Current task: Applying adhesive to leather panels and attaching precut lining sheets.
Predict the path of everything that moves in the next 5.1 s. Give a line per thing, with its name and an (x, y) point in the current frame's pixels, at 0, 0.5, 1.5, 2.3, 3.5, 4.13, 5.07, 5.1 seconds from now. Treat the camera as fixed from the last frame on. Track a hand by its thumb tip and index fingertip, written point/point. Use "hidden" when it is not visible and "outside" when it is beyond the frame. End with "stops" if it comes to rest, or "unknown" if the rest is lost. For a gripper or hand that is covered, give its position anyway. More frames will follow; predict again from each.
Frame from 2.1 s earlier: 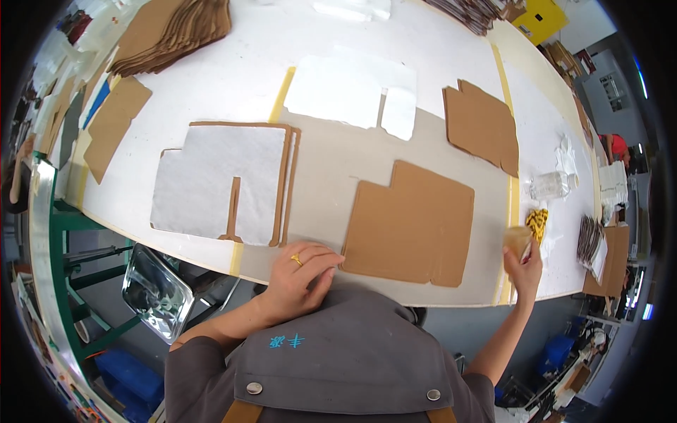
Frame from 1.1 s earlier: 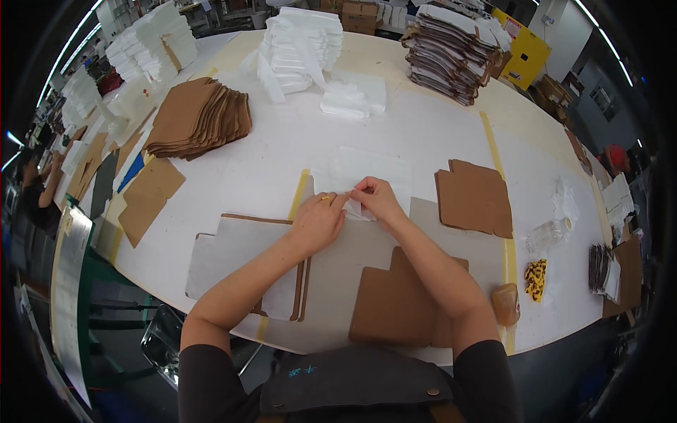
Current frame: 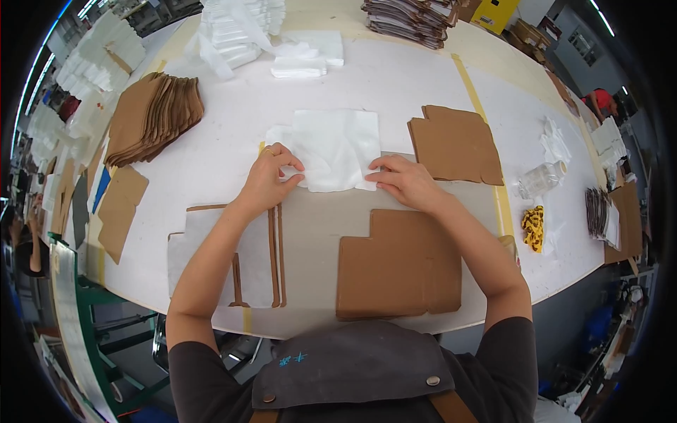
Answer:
white precut lining sheet: (330, 150) (334, 150) (329, 145) (335, 131) (331, 155) (339, 165) (400, 252) (399, 252)
left hand: (294, 180)/(300, 160) (297, 170)/(325, 154) (293, 180)/(292, 175) (284, 167)/(294, 155) (284, 186)/(273, 173) (290, 180)/(281, 155) (348, 261)/(358, 249) (348, 262)/(358, 250)
right hand: (382, 183)/(374, 179) (380, 171)/(368, 166) (372, 178)/(372, 175) (410, 156)/(408, 151) (385, 165)/(394, 159) (401, 178)/(396, 154) (453, 253)/(450, 230) (452, 254)/(450, 231)

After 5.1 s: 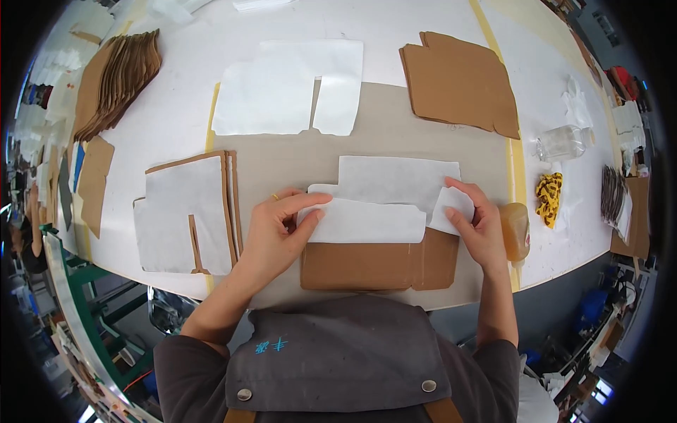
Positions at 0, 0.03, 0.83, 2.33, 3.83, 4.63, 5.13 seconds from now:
white precut lining sheet: (383, 203) (383, 203) (385, 203) (387, 205) (398, 214) stops
left hand: (315, 214)/(327, 199) (316, 216)/(327, 201) (317, 216)/(325, 199) (346, 214)/(352, 180) (432, 189)/(452, 170) (436, 198)/(453, 170) (432, 192)/(451, 162)
right hand: (450, 210)/(449, 181) (449, 211)/(448, 182) (447, 212)/(446, 186) (450, 210)/(452, 185) (447, 275)/(440, 263) (431, 281)/(427, 267) (431, 308)/(431, 273)

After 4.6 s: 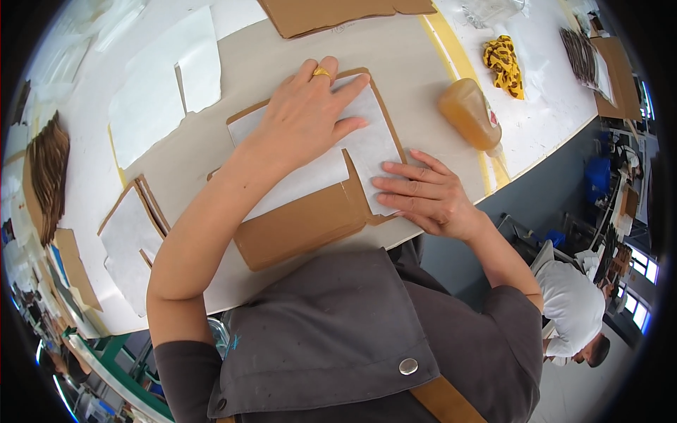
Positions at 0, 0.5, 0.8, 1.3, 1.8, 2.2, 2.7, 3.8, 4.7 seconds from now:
white precut lining sheet: (323, 161) (318, 159) (305, 146) (307, 159) (307, 171) (308, 167) (313, 169) (308, 166) (226, 207)
brown leather panel: (312, 209) (312, 209) (312, 209) (312, 209) (312, 209) (312, 209) (312, 209) (302, 172) (210, 225)
left hand: (358, 118)/(363, 78) (348, 113)/(355, 70) (303, 178)/(290, 109) (248, 228)/(265, 212) (248, 252)/(270, 241) (260, 271)/(273, 256) (293, 204)/(288, 152) (292, 243)/(241, 189) (175, 247)/(179, 236)
right hand: (397, 212)/(382, 199) (405, 245)/(388, 204) (333, 187)/(335, 155) (343, 207)/(332, 208) (355, 222)/(333, 218) (359, 254)/(337, 238) (351, 180)/(329, 131) (338, 91)/(329, 68) (291, 160)/(286, 150)

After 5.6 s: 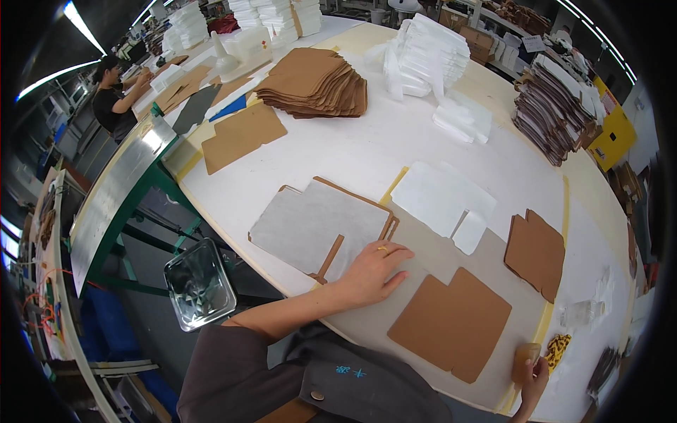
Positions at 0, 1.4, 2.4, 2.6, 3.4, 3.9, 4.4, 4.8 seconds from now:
amber glue squeeze bottle: (526, 363) (526, 364) (519, 359) (508, 342) (500, 320) (483, 303) (493, 331) (560, 328)
left hand: (406, 274)/(413, 255) (432, 279)/(441, 274) (437, 280)/(444, 275) (439, 279)/(445, 275) (437, 269)/(444, 264) (438, 258)/(443, 253) (436, 264)/(441, 259) (367, 321)/(380, 319)
right hand: (528, 365)/(536, 360) (522, 375)/(527, 367) (507, 368)/(523, 363) (494, 352)/(517, 345) (488, 342)/(510, 317) (476, 325)/(495, 294) (493, 356)/(495, 325) (568, 336)/(567, 322)

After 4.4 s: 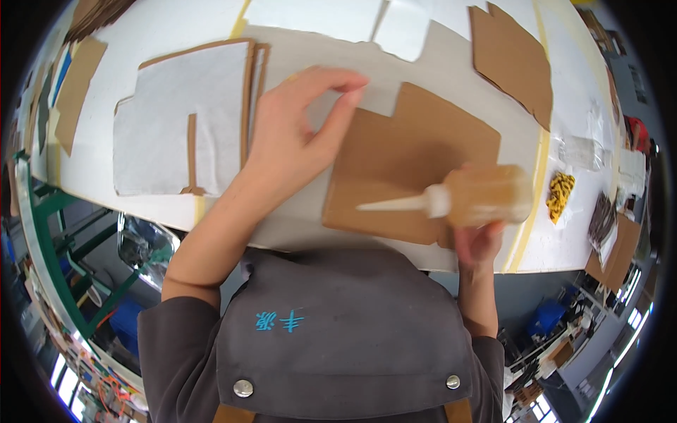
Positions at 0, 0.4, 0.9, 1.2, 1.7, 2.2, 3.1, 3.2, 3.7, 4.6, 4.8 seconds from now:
amber glue squeeze bottle: (484, 196) (564, 173) (560, 155) (547, 193) (519, 262) (540, 204) (514, 234) (515, 229) (487, 284) (540, 210) (525, 206)
left hand: (348, 93)/(355, 83) (287, 215)/(301, 205) (280, 207)/(293, 195) (278, 205)/(294, 195) (282, 204)/(297, 194) (283, 207)/(297, 196) (286, 214)/(303, 204) (287, 211)/(304, 201) (291, 210)/(307, 200) (304, 222)/(317, 204) (292, 183)/(305, 157)
right hand: (490, 229)/(480, 167) (575, 182)/(568, 159) (562, 158)/(559, 135) (549, 200)/(543, 168) (519, 281)/(530, 235) (538, 222)/(548, 174) (516, 245)/(527, 214) (513, 242)/(529, 208) (479, 303)/(506, 262) (533, 215)/(551, 200) (511, 208)/(538, 189)

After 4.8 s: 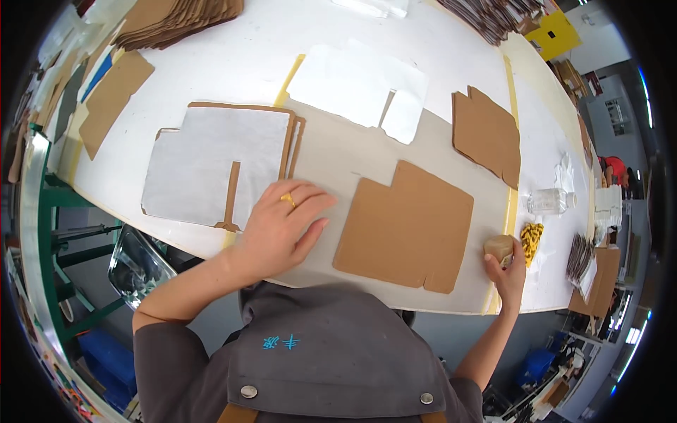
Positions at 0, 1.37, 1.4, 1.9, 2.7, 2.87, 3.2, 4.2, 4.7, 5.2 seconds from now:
amber glue squeeze bottle: (499, 251) (519, 239) stops
white precut lining sheet: (360, 90) (383, 60) (367, 57) (371, 77) (389, 16) (420, 3) (369, 90) outside (374, 86) (364, 85)
left hand: (316, 223)/(331, 203) (329, 79)/(334, 41) (328, 66)/(333, 18) (332, 88)/(338, 87) outside outside (309, 105)/(322, 98) outside (317, 90)/(317, 70) (320, 98)/(309, 63)
right hand: (488, 254)/(511, 235) (417, 77)/(407, 71) (385, 76)/(379, 73) (410, 133)/(404, 126) (469, 30)/(465, 32) (488, 41)/(487, 37) (421, 155)/(422, 152) (535, 25)/(531, 15) (431, 121)/(431, 112) (410, 122)/(421, 122)

